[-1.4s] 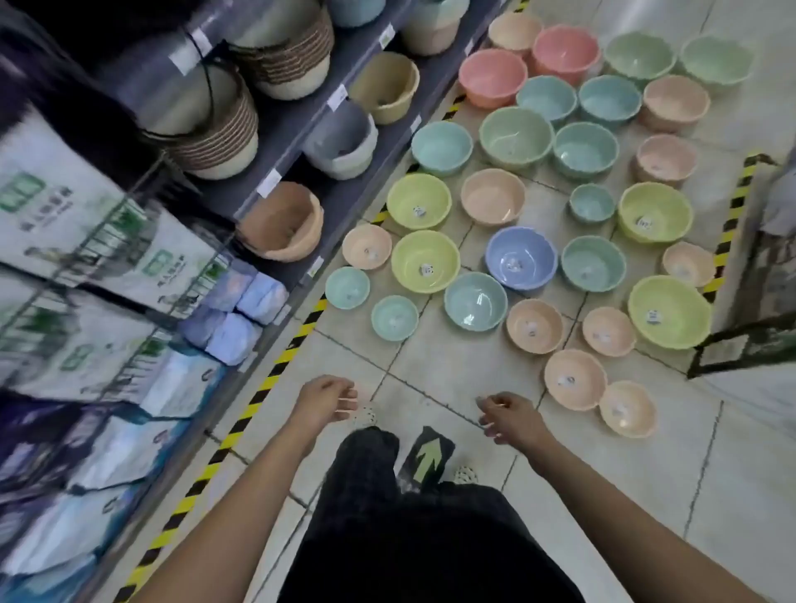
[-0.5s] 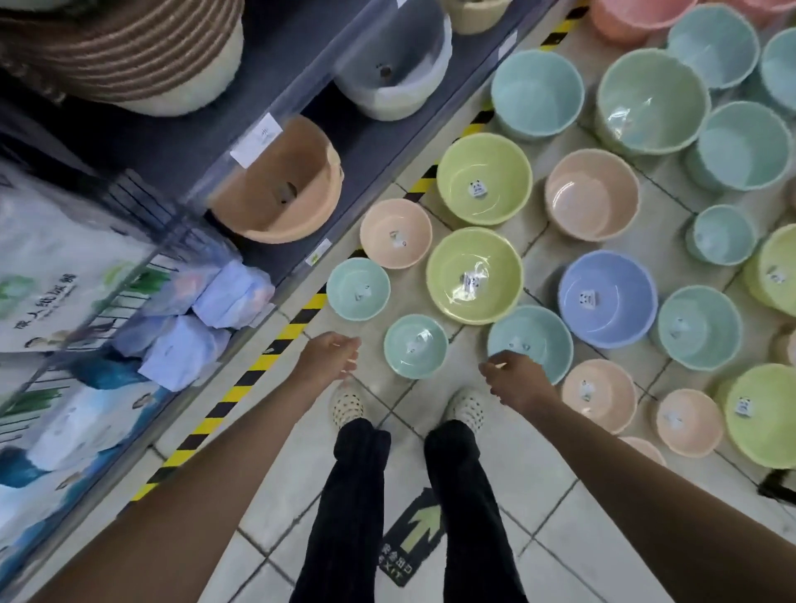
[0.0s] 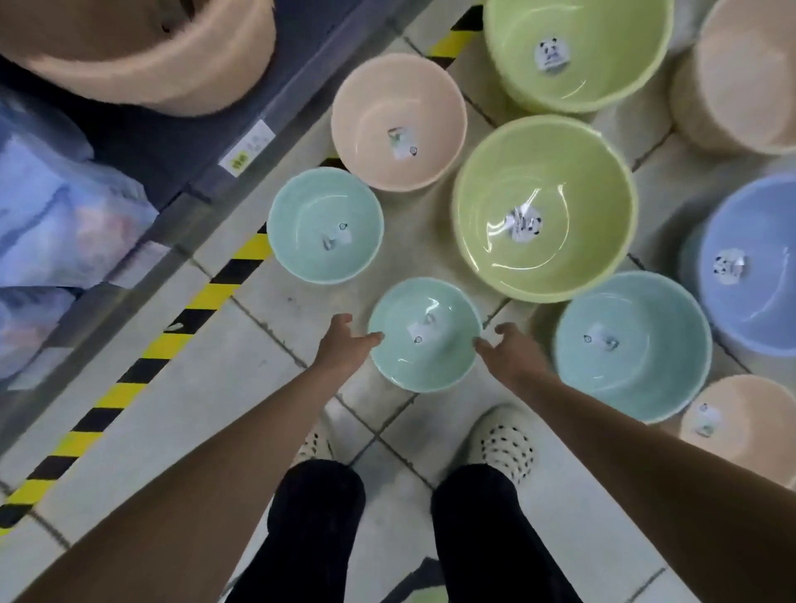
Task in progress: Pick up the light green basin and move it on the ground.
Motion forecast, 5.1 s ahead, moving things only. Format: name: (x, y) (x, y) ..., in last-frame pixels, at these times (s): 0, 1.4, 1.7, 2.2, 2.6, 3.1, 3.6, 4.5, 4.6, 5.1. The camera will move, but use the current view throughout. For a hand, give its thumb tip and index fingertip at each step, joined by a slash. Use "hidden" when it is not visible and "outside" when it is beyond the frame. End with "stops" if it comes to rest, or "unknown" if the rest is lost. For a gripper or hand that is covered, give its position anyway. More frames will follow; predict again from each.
small light green basin: (425, 334) (336, 242) (397, 237) outside outside outside outside outside outside outside
left hand: (385, 332)/(352, 318) (283, 246)/(281, 244) (326, 235)/(330, 207) outside outside outside outside outside outside outside
right hand: (474, 334)/(497, 330) (385, 254)/(387, 245) (452, 271)/(454, 255) outside outside outside outside outside outside outside

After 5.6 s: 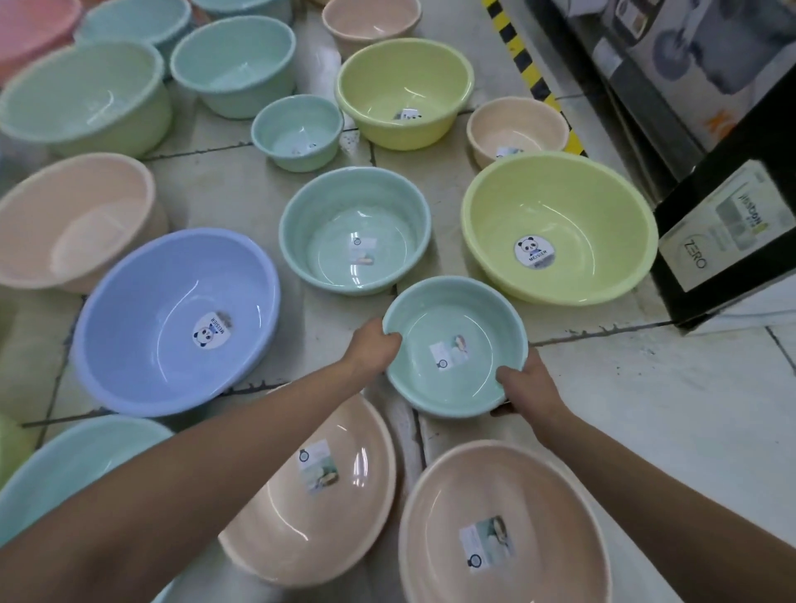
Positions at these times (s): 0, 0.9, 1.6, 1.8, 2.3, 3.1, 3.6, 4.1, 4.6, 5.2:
small light green basin: (454, 346) (496, 75) (535, 98) (527, 105) (536, 66) (282, 92) (284, 115) (364, 36) (571, 73) (565, 103)
small peach basin: (516, 132) (516, 132) (516, 132) (516, 132) (536, 116) hidden hidden hidden hidden hidden
left hand: (393, 337)/(401, 331) (423, 96)/(434, 89) (491, 104)/(494, 112) (485, 111)/(488, 120) (492, 97)/(494, 91) (262, 133)/(260, 129) (260, 151)/(263, 154) (323, 80)/(324, 74) (524, 93)/(521, 100) (525, 111)/(518, 131)
right hand: (502, 376)/(500, 352) (558, 104)/(552, 88) (575, 112)/(570, 116) (562, 119)/(559, 127) (566, 88)/(565, 78) (321, 102)/(320, 95) (321, 125)/(318, 119) (408, 74)/(405, 72) (604, 103)/(599, 96) (593, 124)/(594, 128)

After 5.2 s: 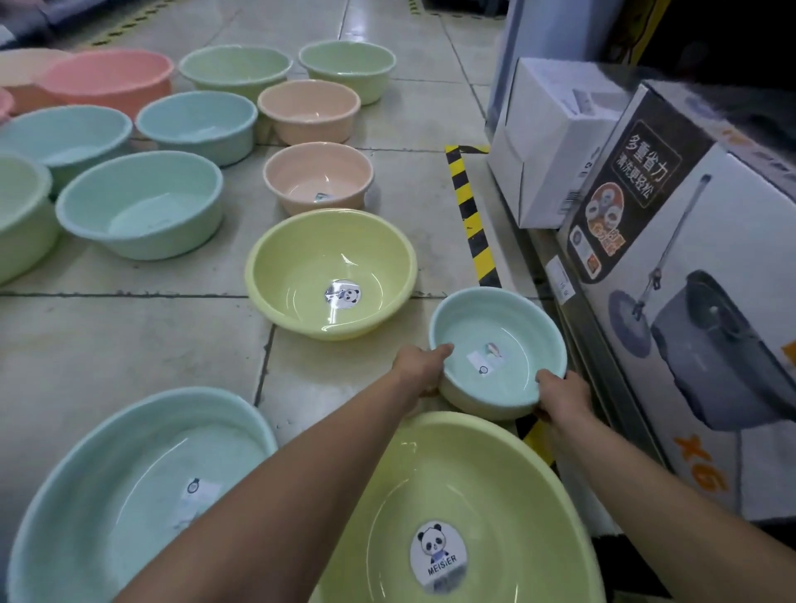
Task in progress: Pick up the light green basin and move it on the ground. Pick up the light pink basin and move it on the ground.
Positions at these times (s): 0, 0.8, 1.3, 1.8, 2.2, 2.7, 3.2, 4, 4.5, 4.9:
small light green basin: (498, 349) (469, 355) (469, 355) (469, 355) (469, 355) (469, 355) (469, 355) (469, 355) hidden hidden
medium light green basin: (143, 504) (143, 504) (161, 531) outside outside outside outside outside (181, 584) (181, 584)
left hand: (449, 345)/(441, 362) (73, 518)/(56, 483) outside/(68, 587) outside unknown
right hand: (535, 376)/(539, 372) (227, 439)/(260, 404) (266, 496)/(275, 466) outside outside outside outside outside/(261, 554) outside/(70, 583) outside

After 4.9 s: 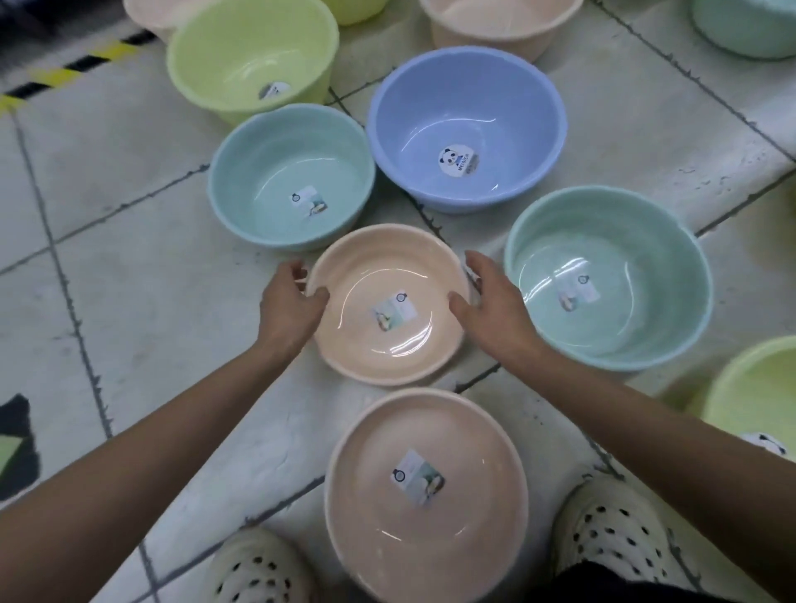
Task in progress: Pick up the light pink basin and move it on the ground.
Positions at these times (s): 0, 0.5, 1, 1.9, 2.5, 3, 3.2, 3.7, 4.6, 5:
light pink basin: (388, 303) (396, 276) (427, 456) (413, 511) (403, 497) (307, 323) (258, 278) (85, 68) outside outside
light pink basin: (425, 495) (425, 495) (425, 495) hidden hidden hidden hidden hidden outside hidden
left hand: (323, 288)/(301, 266) (311, 307)/(325, 280) (328, 472)/(334, 425) (311, 549)/(325, 476) (319, 508)/(327, 458) (212, 339)/(223, 305) (158, 295)/(169, 267) outside outside outside
right hand: (450, 295)/(470, 255) (469, 297)/(459, 279) (510, 483)/(494, 444) (496, 544)/(482, 458) (482, 515)/(468, 435) (374, 307)/(355, 277) (318, 265)/(304, 226) (151, 45)/(173, 55) outside outside

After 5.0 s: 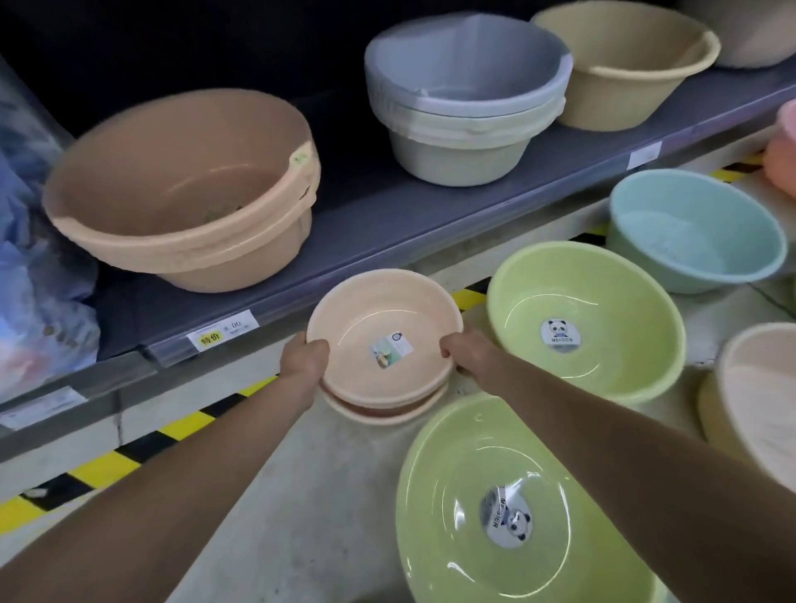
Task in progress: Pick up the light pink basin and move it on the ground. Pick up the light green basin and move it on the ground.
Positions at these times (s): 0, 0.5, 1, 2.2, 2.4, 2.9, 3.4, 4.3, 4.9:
light pink basin: (384, 337) (387, 332) (647, 335) hidden hidden hidden hidden hidden hidden
left hand: (322, 349)/(327, 334) (329, 353)/(332, 337) (560, 318)/(572, 311) unknown
right hand: (446, 352)/(442, 338) (450, 348)/(449, 343) (735, 407)/(764, 397) unknown

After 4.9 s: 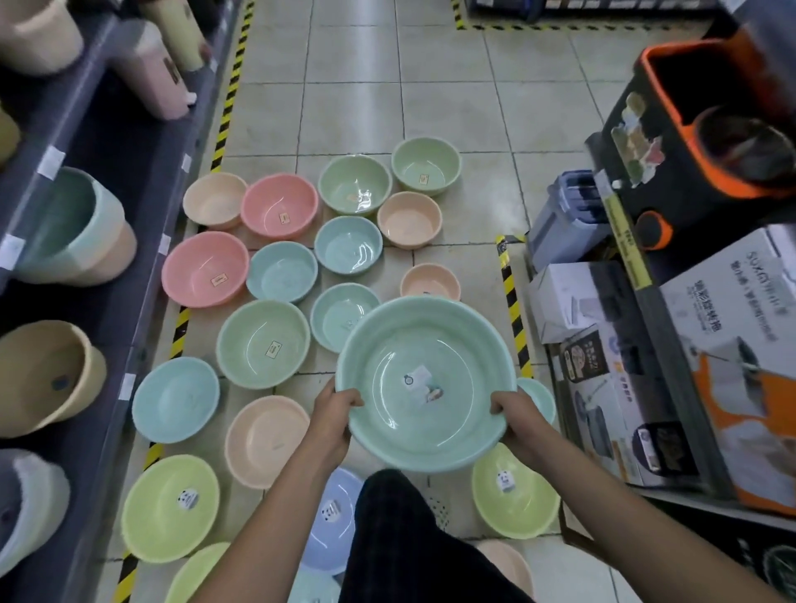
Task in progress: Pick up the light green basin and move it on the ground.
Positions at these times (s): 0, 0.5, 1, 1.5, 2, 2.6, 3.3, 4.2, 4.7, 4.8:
medium light green basin: (425, 383) (438, 279) (445, 261) (435, 275) (429, 293) (414, 249) (323, 322) (285, 514) outside outside
left hand: (363, 405)/(368, 379) (387, 282)/(401, 269) (408, 257)/(413, 250) (407, 274)/(408, 270) (403, 293)/(404, 291) (381, 252)/(380, 246) (300, 352)/(290, 352) (279, 583)/(263, 571) outside outside
right hand: (495, 412)/(479, 391) (488, 303)/(481, 290) (483, 270)/(479, 265) (461, 285)/(462, 282) (452, 301)/(454, 301) (444, 251)/(444, 244) (359, 299)/(347, 292) (315, 466)/(305, 467) outside outside

